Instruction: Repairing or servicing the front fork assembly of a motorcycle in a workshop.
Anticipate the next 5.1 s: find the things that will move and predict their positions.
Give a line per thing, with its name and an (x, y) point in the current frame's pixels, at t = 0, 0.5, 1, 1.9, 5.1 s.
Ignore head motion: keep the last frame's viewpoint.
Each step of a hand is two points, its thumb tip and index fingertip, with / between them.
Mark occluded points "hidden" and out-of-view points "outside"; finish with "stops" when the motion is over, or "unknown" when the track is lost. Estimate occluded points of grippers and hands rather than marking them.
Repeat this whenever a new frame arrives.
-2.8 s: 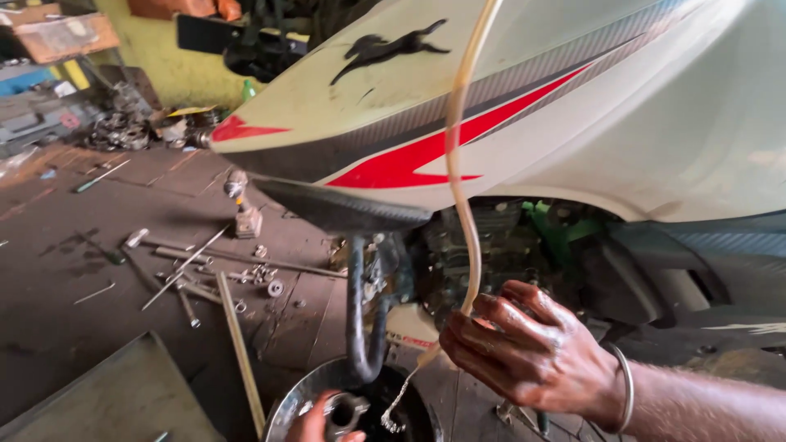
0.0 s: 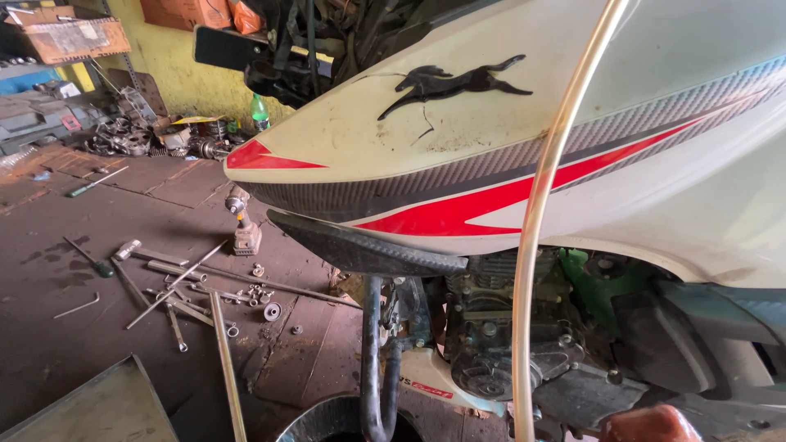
clear plastic fuel hose: hidden hidden (499, 236) (588, 233) (632, 215)

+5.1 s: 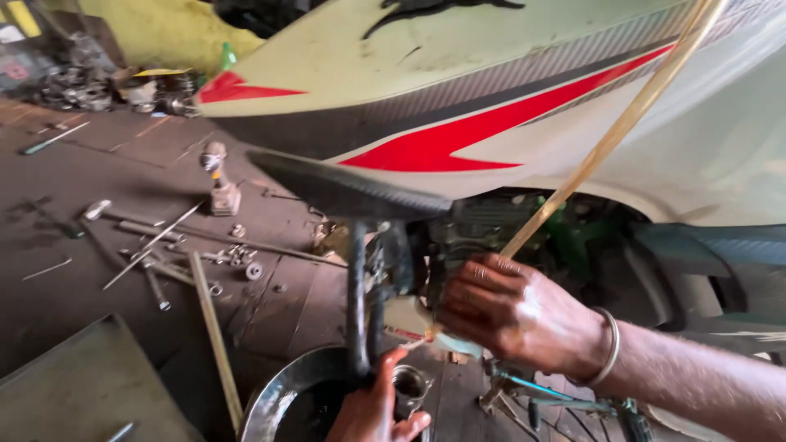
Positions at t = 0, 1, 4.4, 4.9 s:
clear plastic fuel hose: (589, 166) (616, 183) (629, 157) (605, 176)
metal fork outer tube: (407, 393) (421, 379) (423, 405) (417, 389)
left hand: outside/(410, 366) (445, 401)/(426, 351) (435, 411)/(425, 377) (439, 416)/(428, 357)
right hand: (475, 336)/(443, 312) (490, 375)/(473, 351) (504, 386)/(481, 360) (486, 371)/(466, 348)

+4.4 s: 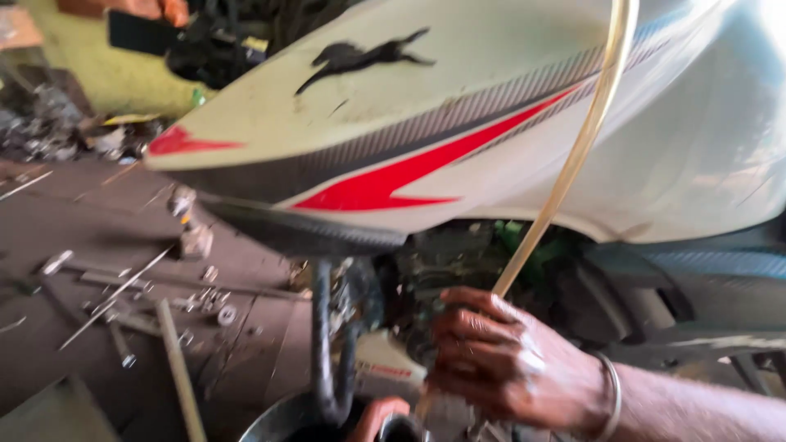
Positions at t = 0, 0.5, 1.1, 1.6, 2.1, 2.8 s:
clear plastic fuel hose: (567, 178) (547, 197) (556, 193) (543, 195) (545, 189) (542, 186)
metal fork outer tube: (400, 431) (390, 416) (385, 429) (358, 402) (359, 398) (344, 427)
left hand: (413, 436)/(402, 401) outside/(400, 381) outside/(391, 396) (378, 406)/(352, 367) (386, 390)/(352, 355) (381, 397)/(343, 359)
right hand: (465, 411)/(441, 385) (448, 396)/(427, 373) (449, 395)/(431, 371) (441, 396)/(424, 362) (434, 353)/(419, 336) (433, 355)/(421, 337)

